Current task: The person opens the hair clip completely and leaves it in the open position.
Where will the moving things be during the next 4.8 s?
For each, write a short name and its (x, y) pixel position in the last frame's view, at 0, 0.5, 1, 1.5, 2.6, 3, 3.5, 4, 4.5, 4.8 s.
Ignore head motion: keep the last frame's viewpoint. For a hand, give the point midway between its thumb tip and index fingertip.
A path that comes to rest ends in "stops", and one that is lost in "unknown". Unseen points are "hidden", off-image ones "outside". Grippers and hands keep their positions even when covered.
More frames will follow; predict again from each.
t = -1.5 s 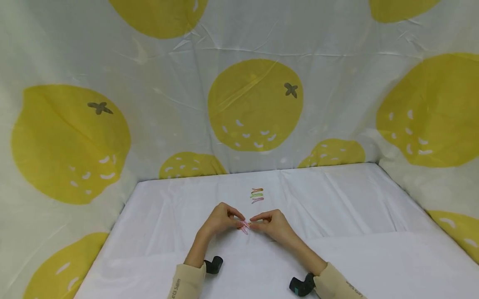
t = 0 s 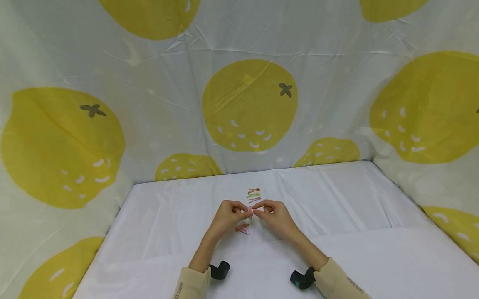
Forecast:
left hand: (246, 216) (249, 219) (246, 214) (244, 210) (244, 212) (244, 215) (244, 207) (244, 206) (243, 206) (239, 208)
right hand: (247, 213) (250, 211) (252, 211) (254, 208) (253, 208) (255, 211) (255, 205) stops

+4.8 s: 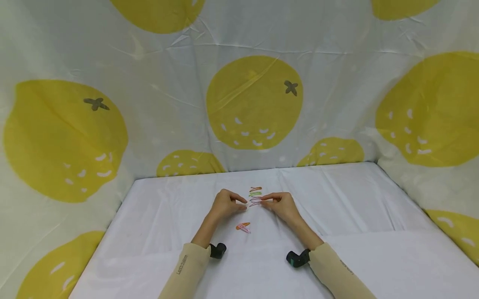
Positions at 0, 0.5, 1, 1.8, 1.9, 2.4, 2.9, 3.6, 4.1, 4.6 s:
pink snap hair clip: (245, 229) (245, 229) (245, 230) (249, 221) (249, 219) (250, 215) (250, 212) (255, 211) stops
left hand: (241, 207) (234, 225) (236, 232) (240, 223) (241, 223) (243, 218) (246, 215) (246, 217) (248, 211) (246, 213)
right hand: (257, 201) (252, 214) (243, 232) (248, 223) (250, 220) (246, 217) (246, 214) (253, 212) stops

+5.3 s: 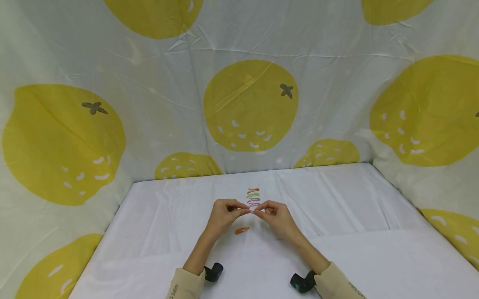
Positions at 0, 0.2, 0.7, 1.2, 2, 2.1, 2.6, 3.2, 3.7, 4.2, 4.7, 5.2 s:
left hand: (245, 211) (245, 211) (246, 209) (246, 209) (246, 210) (245, 211) (243, 213) (246, 214) (243, 213) (244, 213) (241, 215) (233, 233)

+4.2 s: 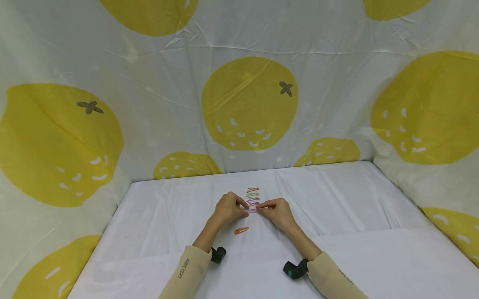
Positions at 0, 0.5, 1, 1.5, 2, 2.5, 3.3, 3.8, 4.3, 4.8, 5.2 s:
orange snap hair clip: (241, 230) (241, 230) (241, 230) (241, 231) (246, 228) (247, 226) (244, 219) (243, 215) (245, 213) stops
left hand: (243, 213) (240, 215) (232, 234) (232, 235) (239, 235) (241, 223) (235, 215) (232, 214) (235, 216) (239, 215) (239, 216)
right hand: (252, 210) (252, 209) (250, 214) (242, 231) (241, 225) (240, 222) (240, 226) (241, 221) (243, 216) (247, 217) (248, 218)

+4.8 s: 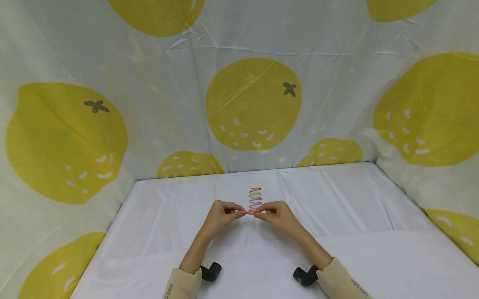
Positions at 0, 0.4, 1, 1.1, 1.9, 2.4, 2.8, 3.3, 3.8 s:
right hand: (249, 217) (251, 218) (255, 216) stops

